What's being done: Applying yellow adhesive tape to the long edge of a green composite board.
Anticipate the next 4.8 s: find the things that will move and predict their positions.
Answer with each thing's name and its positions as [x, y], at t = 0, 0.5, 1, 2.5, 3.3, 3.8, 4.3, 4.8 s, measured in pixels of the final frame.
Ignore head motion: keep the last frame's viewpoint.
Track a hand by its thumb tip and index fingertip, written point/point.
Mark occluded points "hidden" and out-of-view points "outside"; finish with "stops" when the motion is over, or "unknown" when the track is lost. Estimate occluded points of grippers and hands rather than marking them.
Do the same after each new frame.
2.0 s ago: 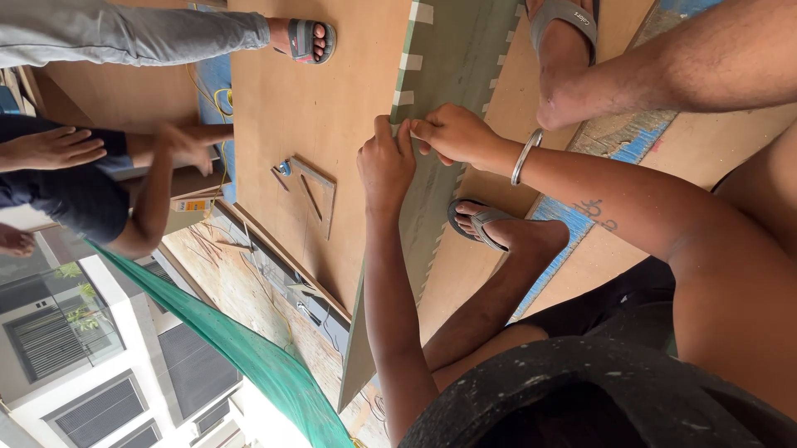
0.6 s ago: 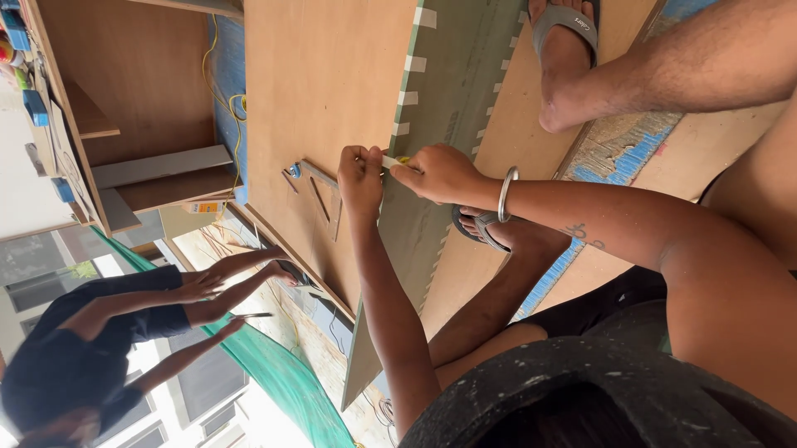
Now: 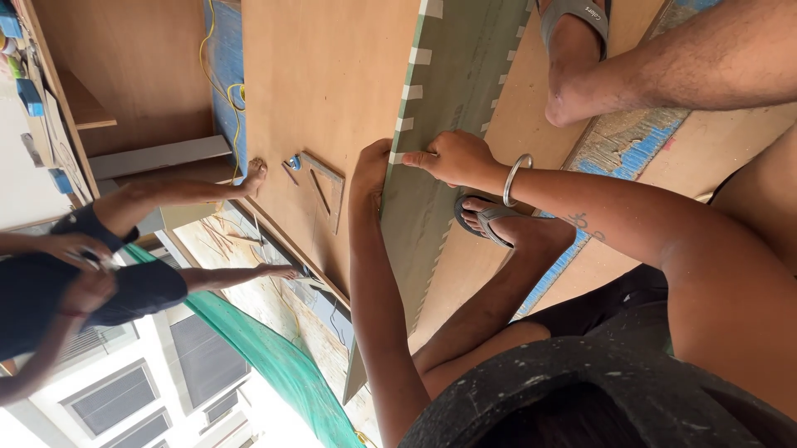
roll of yellow masking tape: [430, 153] [440, 185] [449, 212] [419, 182] [434, 225] [442, 247] [431, 198] [420, 200]
long green composite board: [426, 193] [428, 197] [429, 159] [427, 151] [432, 149] [425, 177] [437, 138] [434, 141]
left hand: [402, 150]/[407, 148] [403, 150]/[392, 157] [405, 151]/[393, 163] [392, 169]/[402, 170] [394, 180]/[385, 184] [397, 179]/[381, 180] [375, 299]/[365, 296] [369, 296]/[361, 301]
right hand: [402, 161]/[448, 181] [409, 151]/[431, 180] [430, 199]/[445, 214] [395, 189]/[442, 209] [403, 179]/[420, 203] [431, 244]/[448, 257] [425, 194]/[435, 212] [414, 196]/[426, 213]

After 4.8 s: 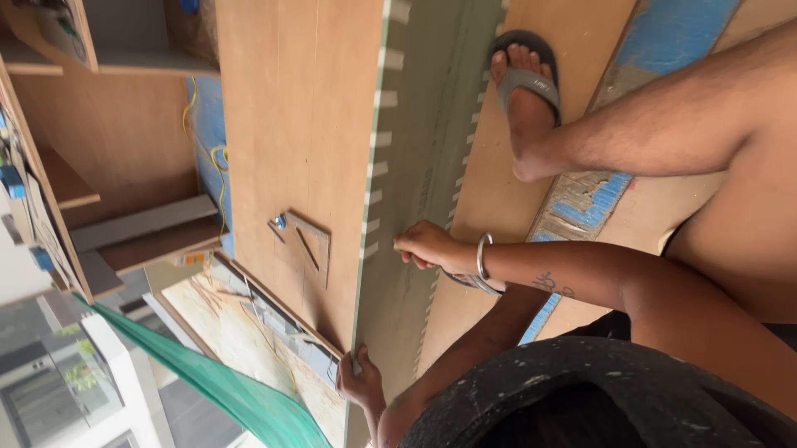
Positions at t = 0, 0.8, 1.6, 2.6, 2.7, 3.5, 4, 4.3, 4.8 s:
roll of yellow masking tape: [403, 248] [440, 138] [417, 151] [428, 117] [430, 118] [421, 113] [441, 200] [416, 150] [409, 160]
long green composite board: [413, 193] [416, 198] [422, 220] [421, 188] [420, 186] [427, 178] [430, 152] [419, 207] [419, 207]
left hand: [361, 345]/[353, 351] [385, 221]/[375, 235] [429, 168]/[396, 163] [379, 103]/[389, 116] [389, 107]/[402, 116] [404, 107]/[392, 116] [406, 113]/[389, 119] [401, 154]/[363, 134] [365, 148]/[361, 166]
right hand: [398, 244]/[410, 260] [438, 135]/[437, 156] [425, 182]/[435, 174] [402, 119]/[437, 144] [401, 122]/[442, 145] [408, 108]/[431, 136] [422, 187]/[433, 200] [420, 167]/[414, 166] [406, 178]/[435, 183]

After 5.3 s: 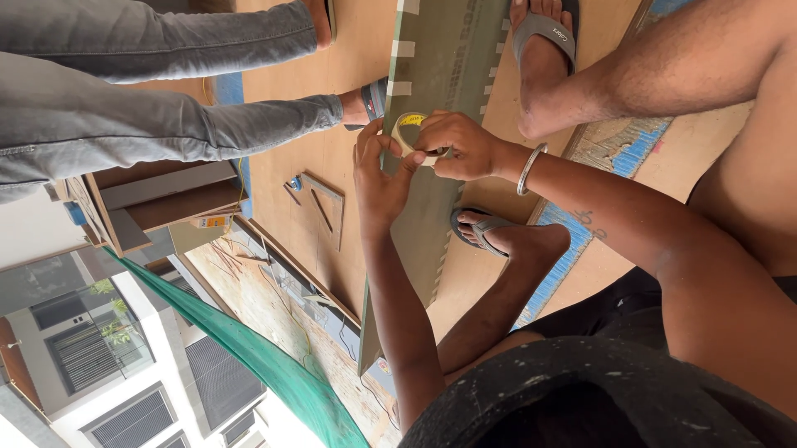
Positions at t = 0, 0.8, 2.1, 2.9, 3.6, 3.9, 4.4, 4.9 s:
roll of yellow masking tape: [413, 134] [433, 122] [431, 158] [410, 153] [425, 155] [428, 153] [443, 199] [412, 182]
long green composite board: [423, 193] [425, 176] [435, 133] [421, 200] [417, 195] [423, 198] [432, 148] [430, 151]
left hand: [423, 152]/[390, 148] [398, 115]/[406, 115] [413, 123]/[391, 124] [378, 141]/[374, 153] [388, 152]/[399, 154] [398, 153]/[399, 154] [404, 148]/[392, 149] [408, 185]/[374, 167]
right hand: [438, 167]/[428, 158] [402, 131]/[454, 147] [425, 157]/[436, 177] [402, 170]/[432, 179] [396, 165]/[444, 176] [401, 157]/[435, 173] [417, 172]/[433, 186] [424, 202]/[423, 199]

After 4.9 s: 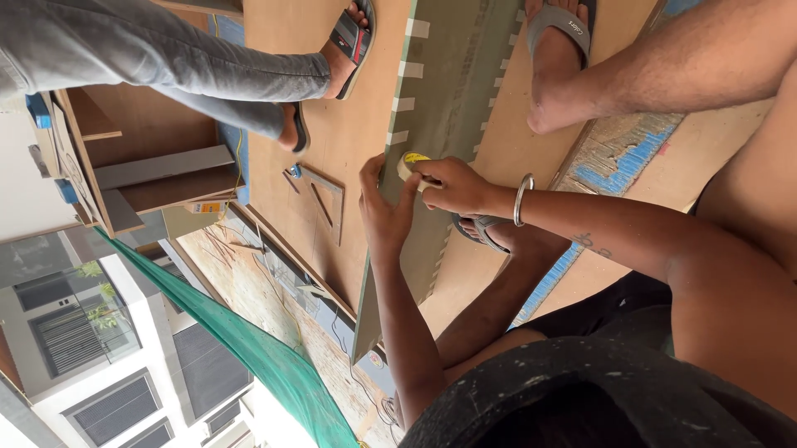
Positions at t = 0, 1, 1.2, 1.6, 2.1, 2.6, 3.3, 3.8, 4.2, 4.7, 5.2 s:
roll of yellow masking tape: [416, 169] [425, 170] [427, 175] [429, 190] [431, 206] [412, 204] [426, 189] [429, 196] [431, 201] [433, 208] [408, 223]
long green composite board: [436, 137] [434, 136] [434, 138] [436, 138] [433, 159] [427, 159] [439, 147] [438, 147] [437, 144] [434, 159] [434, 159]
left hand: [412, 172]/[378, 152] [401, 161]/[406, 158] [372, 163]/[390, 172] [400, 170]/[392, 175] [406, 178]/[391, 174] [408, 211]/[393, 212] [398, 179]/[407, 181] [398, 190]/[396, 193] [407, 182]/[394, 194] [409, 199]/[385, 188] [394, 220]/[384, 212]
right hand: [428, 190]/[427, 187] [396, 181]/[444, 195] [400, 179]/[438, 193] [405, 172]/[425, 195] [426, 211]/[442, 228] [413, 231]/[429, 227] [400, 197]/[444, 214] [403, 188]/[434, 210] [414, 183]/[436, 204] [431, 223]/[442, 228] [407, 253]/[435, 249]

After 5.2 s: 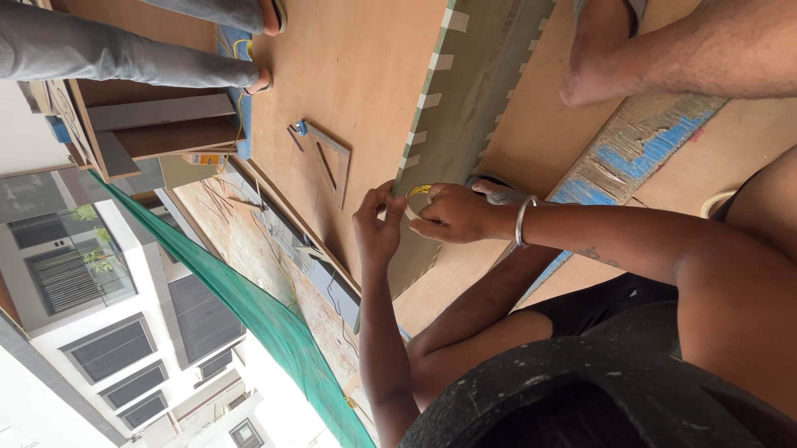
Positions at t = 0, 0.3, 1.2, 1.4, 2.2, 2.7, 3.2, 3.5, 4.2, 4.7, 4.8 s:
roll of yellow masking tape: [420, 202] [416, 192] hidden hidden [415, 214] [409, 206] [419, 201] [419, 206] [419, 221] [402, 227] [405, 224]
long green composite board: [451, 137] [451, 137] [455, 136] [453, 137] [444, 147] [444, 147] [444, 145] [441, 145] stops
left hand: [405, 198]/[395, 189] [385, 174]/[382, 183] [408, 183]/[403, 186] [411, 182]/[403, 182] [416, 218]/[398, 217] [380, 191]/[375, 199] [382, 192]/[398, 198] [399, 202]/[394, 200] [393, 217]/[365, 199] [371, 214]/[369, 208] [371, 208]/[367, 211]
right hand: [417, 233]/[446, 230] [405, 199]/[435, 225] [408, 182]/[437, 207] [418, 183]/[434, 209] [424, 240]/[418, 237] [399, 212]/[426, 237] [398, 206]/[433, 221] [402, 202]/[425, 217] [421, 243]/[421, 242] [392, 245]/[420, 256] [391, 237]/[419, 251]

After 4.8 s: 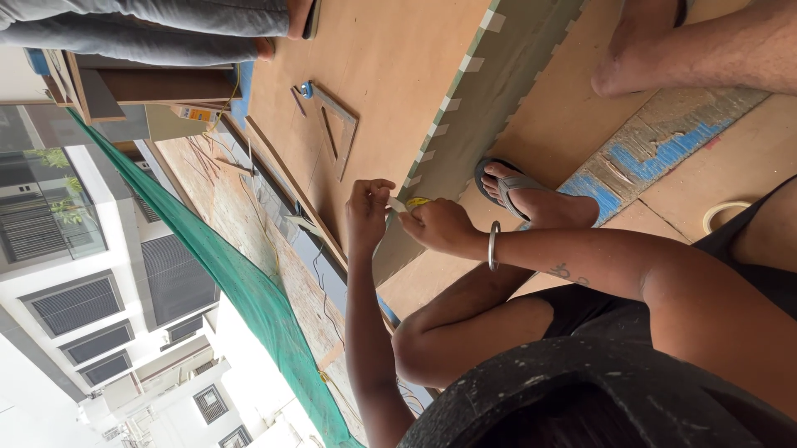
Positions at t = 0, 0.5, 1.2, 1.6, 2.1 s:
roll of yellow masking tape: [416, 207] [429, 211] [432, 240] [433, 254] [431, 178]
long green composite board: [466, 134] [466, 135] [463, 137] [474, 125] [501, 92]
left hand: [381, 187]/[377, 190] [406, 199]/[413, 194] [403, 204]/[390, 208] [403, 204]/[392, 208] [384, 221]/[376, 229]
right hand: [401, 219]/[427, 236] [404, 217]/[440, 230] [409, 208]/[429, 229] [428, 250]/[440, 265] [424, 174]/[439, 200]

